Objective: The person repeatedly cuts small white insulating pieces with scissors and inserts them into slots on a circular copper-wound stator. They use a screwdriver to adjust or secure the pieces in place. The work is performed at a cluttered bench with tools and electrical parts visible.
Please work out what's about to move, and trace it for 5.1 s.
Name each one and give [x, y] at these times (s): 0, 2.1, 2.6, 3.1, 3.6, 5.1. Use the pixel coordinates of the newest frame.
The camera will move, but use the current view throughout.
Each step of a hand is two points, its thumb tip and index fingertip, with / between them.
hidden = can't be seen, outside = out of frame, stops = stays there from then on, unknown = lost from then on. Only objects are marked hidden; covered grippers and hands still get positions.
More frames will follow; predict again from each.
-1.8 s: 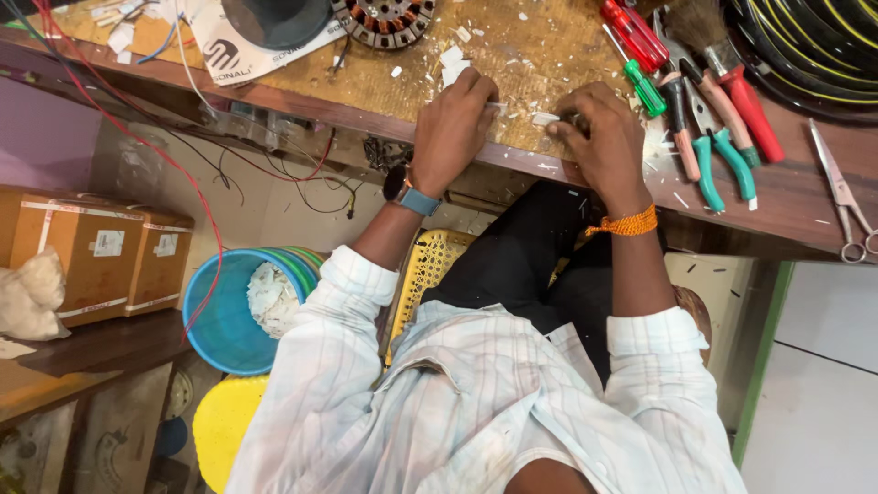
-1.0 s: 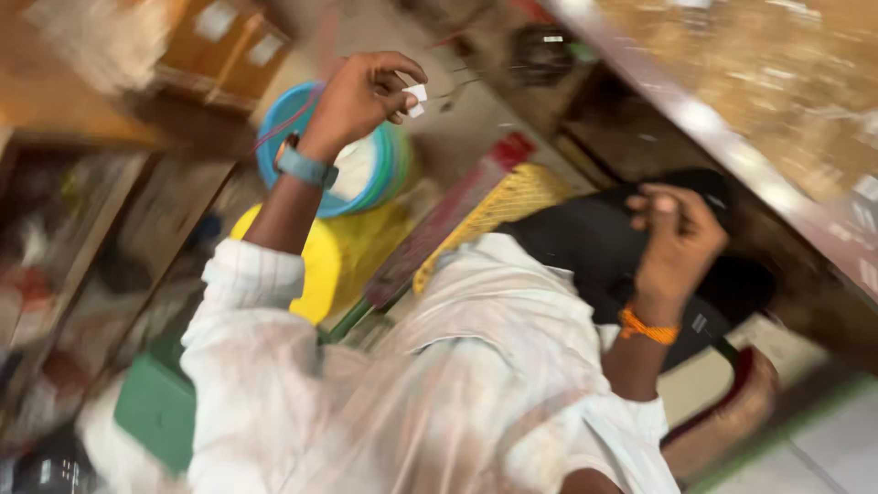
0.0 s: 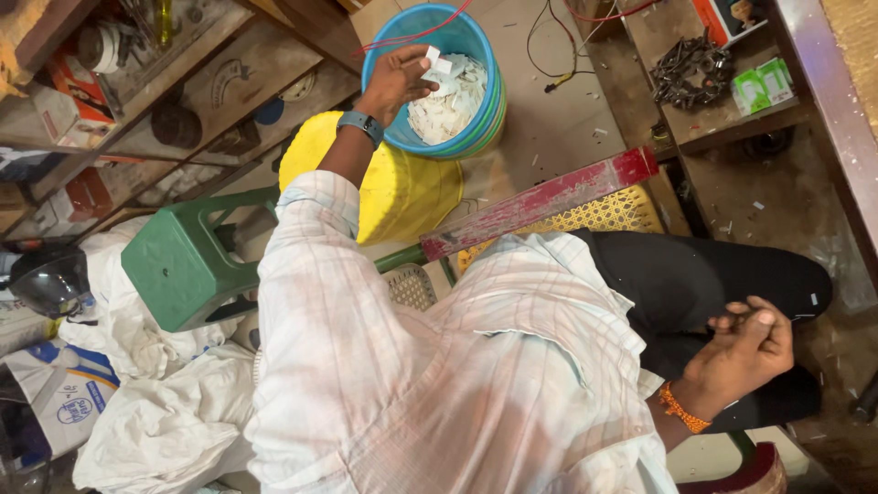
right hand: [768, 308]/[751, 302] [802, 391]/[803, 379] outside outside outside outside

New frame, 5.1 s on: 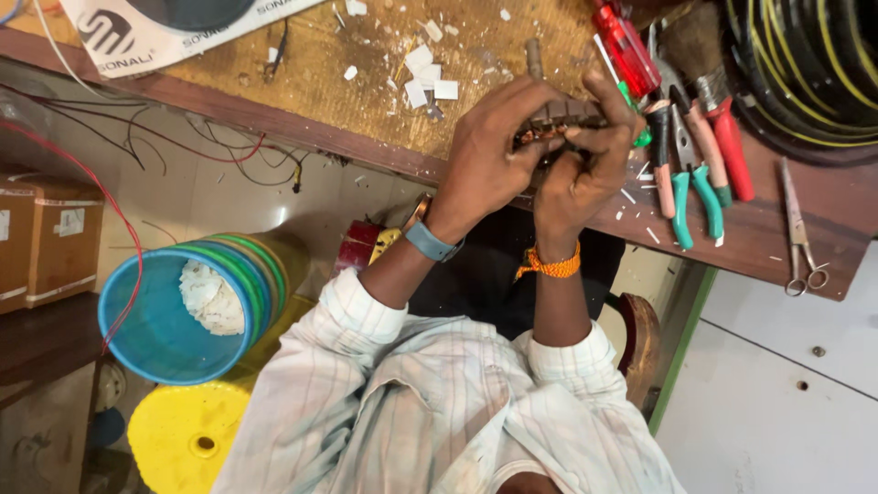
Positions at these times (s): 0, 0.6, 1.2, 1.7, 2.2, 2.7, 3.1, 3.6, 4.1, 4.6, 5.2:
copper-wound stator with shaft: [556, 126] [527, 113] stops
steel scissors: [797, 231] [797, 231] [797, 231] [797, 231] [797, 231] [797, 231] [797, 231] [797, 231] [798, 248] [650, 323] [585, 298]
small white insulating piece: hidden hidden [408, 81] [409, 100] [406, 99] [520, 267] [532, 284] [512, 263] [576, 276] [613, 249] [604, 254]
left hand: [554, 140]/[560, 101] [427, 82]/[416, 58] [415, 86]/[408, 75] [418, 105]/[404, 93] [414, 95]/[410, 86] [525, 265]/[527, 255] [535, 288]/[535, 278] [527, 271]/[530, 264] [575, 268]/[572, 263] [609, 248]/[611, 236] [606, 249]/[604, 242]
right hand: [576, 150]/[579, 137] [617, 148]/[594, 107] [758, 287]/[754, 281] [733, 334]/[725, 317] [559, 270]/[551, 246] [524, 268]/[515, 259] [525, 285]/[541, 284] [805, 281]/[821, 277] [768, 288]/[811, 265] [593, 358]/[591, 313] [553, 351]/[540, 308]

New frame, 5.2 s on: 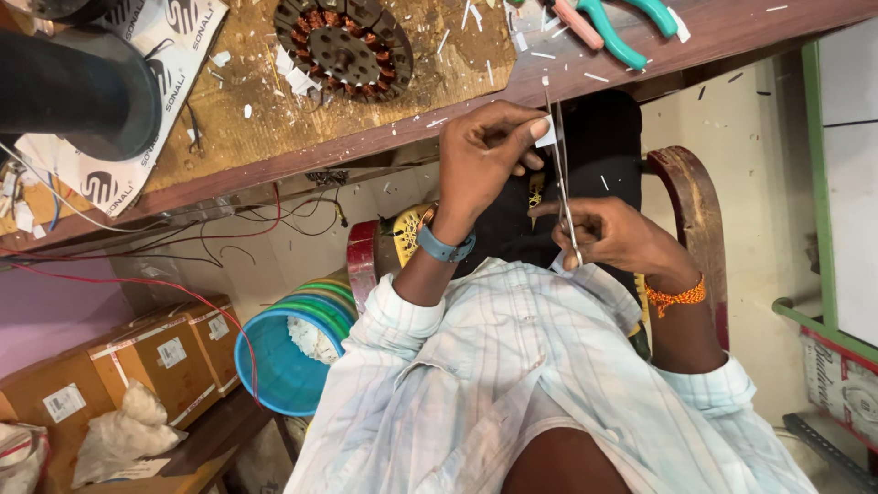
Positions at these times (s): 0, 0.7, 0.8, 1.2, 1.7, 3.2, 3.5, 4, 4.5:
steel scissors: [562, 185] [564, 185] [564, 187] [653, 165] [632, 147] [528, 192] [527, 189] [527, 195] [529, 201]
small white insulating piece: [545, 132] [547, 140] [547, 141] [533, 151] [559, 194] [515, 146] [514, 144] [508, 150] [512, 152]
left hand: [540, 126]/[541, 119] [544, 126]/[544, 129] [544, 128]/[545, 129] [534, 147]/[548, 134] [547, 197]/[556, 183] [512, 138]/[514, 131] [509, 136]/[513, 134] [505, 138]/[507, 140] [505, 141]/[509, 141]
right hand: [566, 255]/[535, 219] [569, 262]/[548, 228] [569, 264]/[550, 230] [603, 225]/[595, 200] [566, 194]/[571, 167] [537, 278]/[510, 227] [541, 278]/[512, 230] [548, 273]/[528, 247] [544, 275]/[533, 260]

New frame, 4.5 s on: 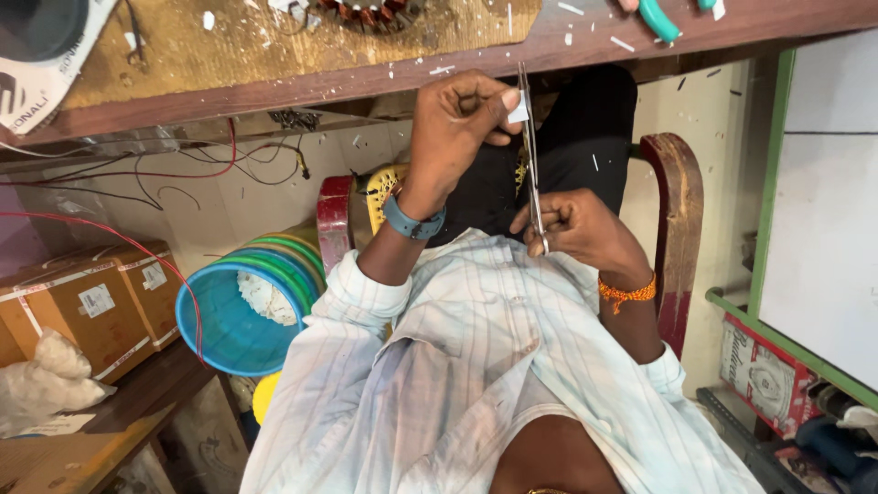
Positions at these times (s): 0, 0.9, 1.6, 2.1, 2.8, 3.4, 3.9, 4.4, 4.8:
steel scissors: [532, 165] [754, 135] [625, 128] [563, 177] [552, 181] outside outside stops
small white insulating piece: [517, 108] [567, 119] [564, 105] [555, 119] [540, 113] [510, 132] [520, 149] [554, 148] [557, 138]
left hand: [512, 95]/[515, 97] [559, 123]/[554, 117] [553, 105]/[559, 87] [548, 112]/[545, 102] [535, 103]/[535, 105] [504, 124]/[504, 119] [510, 142]/[513, 136] [537, 150]/[543, 135] [543, 141]/[546, 131]
right hand: [530, 247]/[520, 231] [586, 125]/[615, 96] [569, 202]/[563, 162] [556, 263]/[538, 214] [561, 248]/[547, 229] outside [624, 132]/[610, 102] [561, 141]/[568, 137] [563, 133]/[573, 128]

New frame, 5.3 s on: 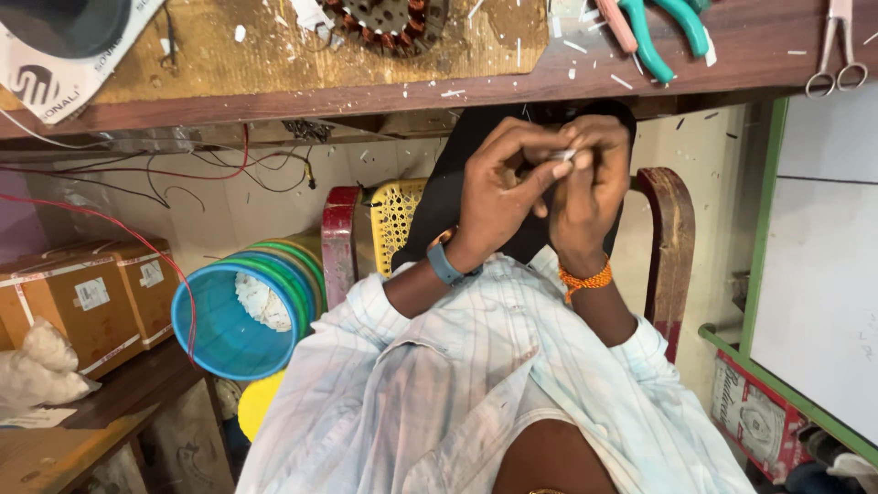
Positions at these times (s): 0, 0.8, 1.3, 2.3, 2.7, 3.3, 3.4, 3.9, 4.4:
copper-wound stator with shaft: [384, 16] [384, 16] [384, 16] [384, 16] [384, 16] [384, 16] [384, 16] outside outside
small white insulating piece: [565, 155] [553, 184] [549, 177] [574, 174] [583, 173] [555, 183] [557, 158] outside outside
left hand: [563, 167]/[563, 142] [536, 190]/[539, 176] [529, 185]/[532, 173] [472, 164]/[516, 165] [563, 191]/[576, 147] [556, 188]/[548, 187] [545, 175]/[540, 150] [444, 14]/outside outside
right hand: [583, 147]/[579, 149] [559, 170]/[568, 177] [553, 172]/[563, 171] [616, 143]/[621, 140] [588, 169]/[590, 165] [558, 179]/[558, 180] [564, 158]/[568, 151] outside outside

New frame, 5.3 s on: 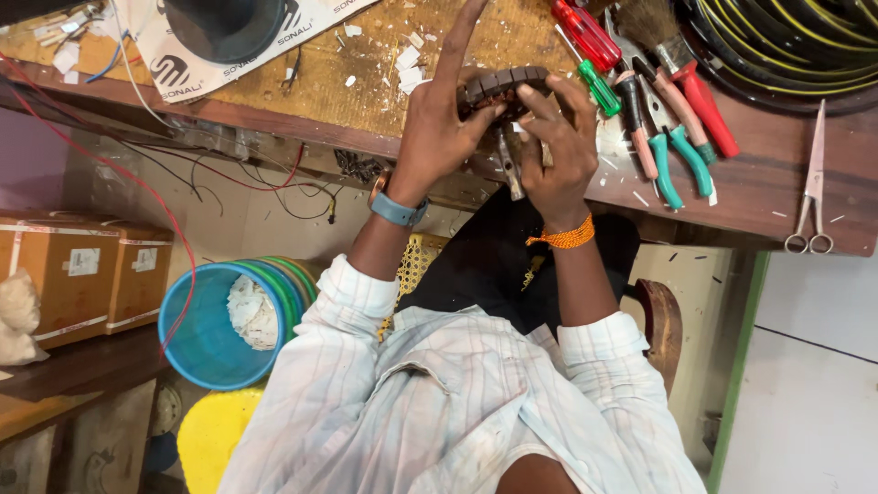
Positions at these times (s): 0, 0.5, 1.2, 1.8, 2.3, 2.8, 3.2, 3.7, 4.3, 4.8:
copper-wound stator with shaft: [501, 91] [501, 98] [499, 96] [489, 104] [489, 105] [493, 101] [492, 101] [482, 98] stops
small white insulating piece: [520, 128] [516, 120] [514, 132] [501, 140] [534, 121] [516, 111] [515, 106] [518, 104] [505, 104] hidden
left hand: [498, 107]/[466, 13] [503, 116]/[510, 66] [501, 116]/[512, 67] [486, 119]/[483, 100] [494, 123]/[479, 92] [501, 122]/[489, 76] [507, 121]/[487, 76] [508, 117]/[482, 65] [505, 115]/[481, 67] [493, 109]/[487, 58]
right hand: [523, 120]/[522, 121] [524, 116]/[526, 114] [523, 121]/[526, 122] [511, 126]/[516, 128] [536, 116]/[546, 113] [524, 108]/[527, 110] [521, 104]/[531, 102] [525, 101]/[534, 104] [514, 104]/[517, 107] [521, 110]/[507, 102]

